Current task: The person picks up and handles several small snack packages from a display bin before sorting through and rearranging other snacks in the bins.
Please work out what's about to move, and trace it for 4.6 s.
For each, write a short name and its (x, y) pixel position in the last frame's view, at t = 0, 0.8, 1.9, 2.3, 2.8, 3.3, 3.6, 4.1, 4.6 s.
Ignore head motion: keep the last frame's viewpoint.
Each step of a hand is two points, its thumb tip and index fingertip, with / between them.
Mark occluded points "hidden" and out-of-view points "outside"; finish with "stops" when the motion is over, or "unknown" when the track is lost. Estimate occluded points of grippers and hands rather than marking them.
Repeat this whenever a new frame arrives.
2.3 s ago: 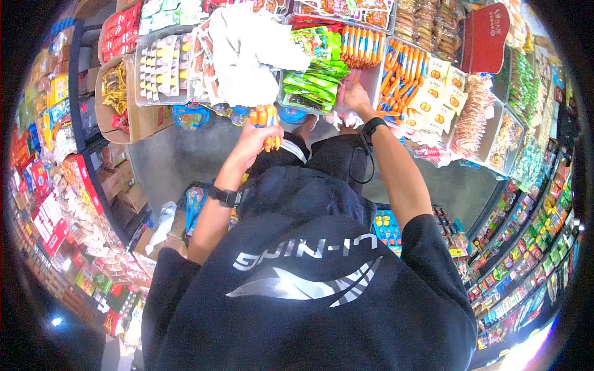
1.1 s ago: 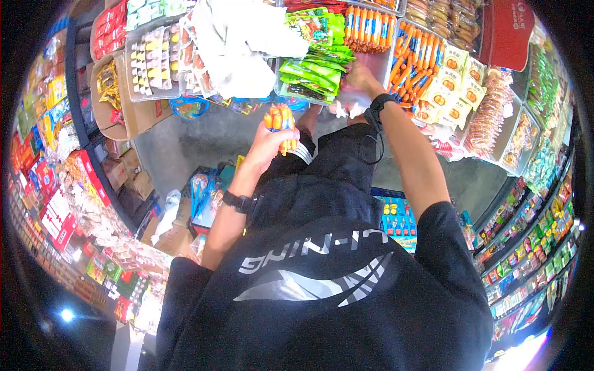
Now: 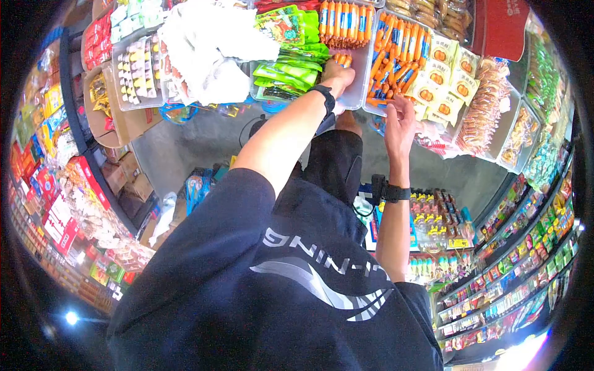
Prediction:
left hand: (349, 75)/(341, 66) (354, 87)/(341, 69) (343, 81)/(339, 57) (345, 79)/(335, 54) (348, 83)/(350, 58) (350, 84)/(347, 57) (346, 85)/(338, 55) stops
right hand: (391, 104)/(394, 98) (381, 107)/(384, 99) (371, 119)/(372, 113) (368, 121)/(367, 116) (365, 127)/(365, 122) stops

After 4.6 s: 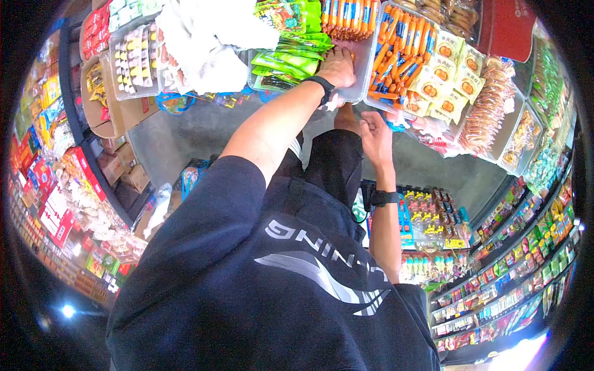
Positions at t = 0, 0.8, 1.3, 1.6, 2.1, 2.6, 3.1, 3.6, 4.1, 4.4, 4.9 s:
bunch of orange sausage sticks: (343, 58) (329, 65) stops
few orange sausage sticks: hidden (419, 34) (411, 23) (414, 21) (422, 34) (422, 36) (364, 53) (342, 56) (344, 60) (341, 60) (399, 52)
left hand: (350, 74)/(343, 49) (344, 105)/(346, 82) (309, 120)/(310, 99) (303, 118)/(304, 98) (304, 99)/(305, 84) (320, 104)/(323, 90) (323, 99)/(325, 91) (313, 103)/(316, 92) (308, 106)/(311, 95) (308, 109)/(312, 99) (320, 101)/(323, 91)
right hand: (363, 121)/(364, 116) (405, 42)/(428, 40) (387, 32)/(427, 33) (395, 29)/(427, 34) (413, 43)/(435, 49) (411, 40)/(429, 45) (351, 56)/(353, 54) (330, 61)/(337, 67) (333, 66)/(337, 73) (332, 69)/(335, 73) (386, 54)/(398, 60)

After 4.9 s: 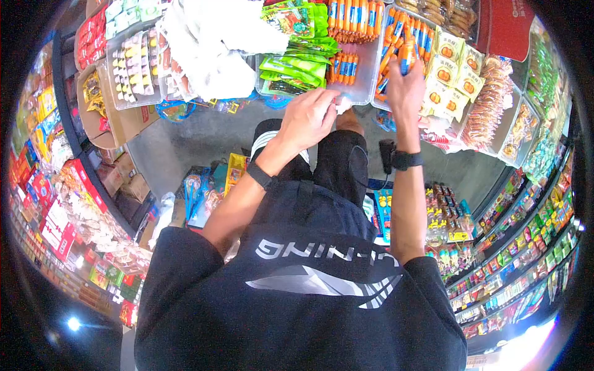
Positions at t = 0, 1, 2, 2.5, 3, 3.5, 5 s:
left hand: (334, 106)/(336, 96) (314, 114)/(318, 106) (310, 112)/(312, 105) (306, 112)/(306, 106) (297, 115)/(295, 105) (283, 108)/(282, 95) (328, 162)/(325, 147)
right hand: (394, 59)/(405, 64) (337, 71)/(340, 60) (337, 73)/(337, 57) (338, 69)/(340, 55) (339, 70)/(348, 52) (417, 113)/(423, 106) (401, 48)/(426, 47)

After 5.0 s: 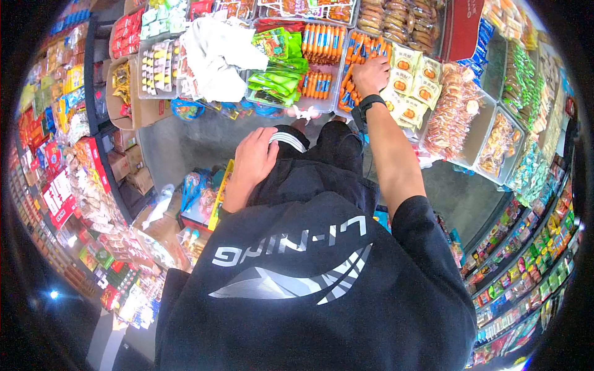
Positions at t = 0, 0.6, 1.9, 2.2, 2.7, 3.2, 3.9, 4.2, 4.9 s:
bunch of orange sausage sticks: (375, 51) (375, 53) (371, 79) (343, 86) (331, 84) (309, 80) (292, 88) stops
left hand: (275, 143)/(274, 132) (254, 133)/(254, 122) (358, 108)/(360, 95) (338, 112)/(343, 96) (326, 106)/(328, 96) (310, 69)/(317, 70) (300, 80)/(303, 83) (302, 93)/(307, 94) (304, 89)/(304, 88)
right hand: (360, 65)/(383, 62) (365, 70)/(384, 64) (353, 77)/(364, 80) (336, 76)/(338, 84) (336, 70)/(333, 78) (313, 83)/(315, 90) (285, 102)/(290, 105) (303, 106)/(304, 113) (302, 107)/(307, 112)

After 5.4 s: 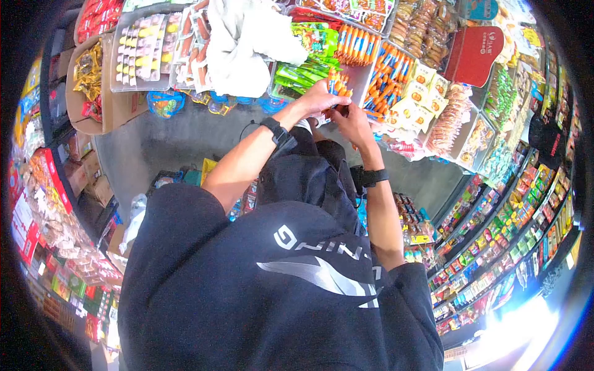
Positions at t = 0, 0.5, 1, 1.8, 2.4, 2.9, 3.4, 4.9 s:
bunch of orange sausage sticks: (337, 92) (324, 99) (301, 97) (321, 106) (347, 79) (339, 79) stops
left hand: (351, 101)/(349, 93) (339, 103)/(338, 96) (317, 101)/(307, 93) (334, 113)/(326, 101) (351, 89)/(346, 74) (341, 86)/(333, 78) (341, 84)/(336, 80) (340, 87)/(330, 80)
right hand: (333, 112)/(338, 106) (341, 118)/(340, 111) (346, 76)/(344, 73) (354, 87)/(351, 82) (379, 131)/(378, 128) (373, 138)/(372, 135) (373, 136)/(372, 133) (364, 141)/(363, 139)

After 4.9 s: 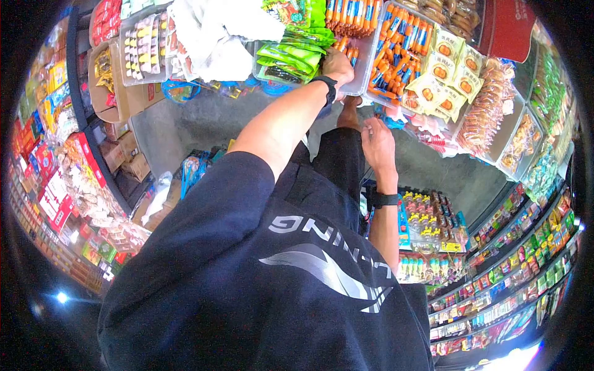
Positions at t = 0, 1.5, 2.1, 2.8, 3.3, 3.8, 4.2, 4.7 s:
bunch of orange sausage sticks: (345, 54) (347, 58) (343, 56) (346, 55) (344, 54) (339, 52) (326, 55) (326, 55)
single orange sausage stick: hidden hidden hidden hidden hidden hidden (334, 77) (259, 96)
left hand: (344, 62)/(333, 56) (339, 68)/(332, 55) (348, 67)/(337, 63) (350, 74)/(340, 70) (353, 78)/(344, 64) (346, 67)/(348, 56) (333, 88)/(326, 76) (264, 109)/(255, 103)
right hand: (367, 127)/(367, 125) (368, 123)/(369, 119) (363, 122)/(364, 119) (374, 130)/(376, 125) (370, 132)/(372, 129) (357, 142)/(360, 138) (356, 116)/(359, 113) (329, 58)/(341, 38)

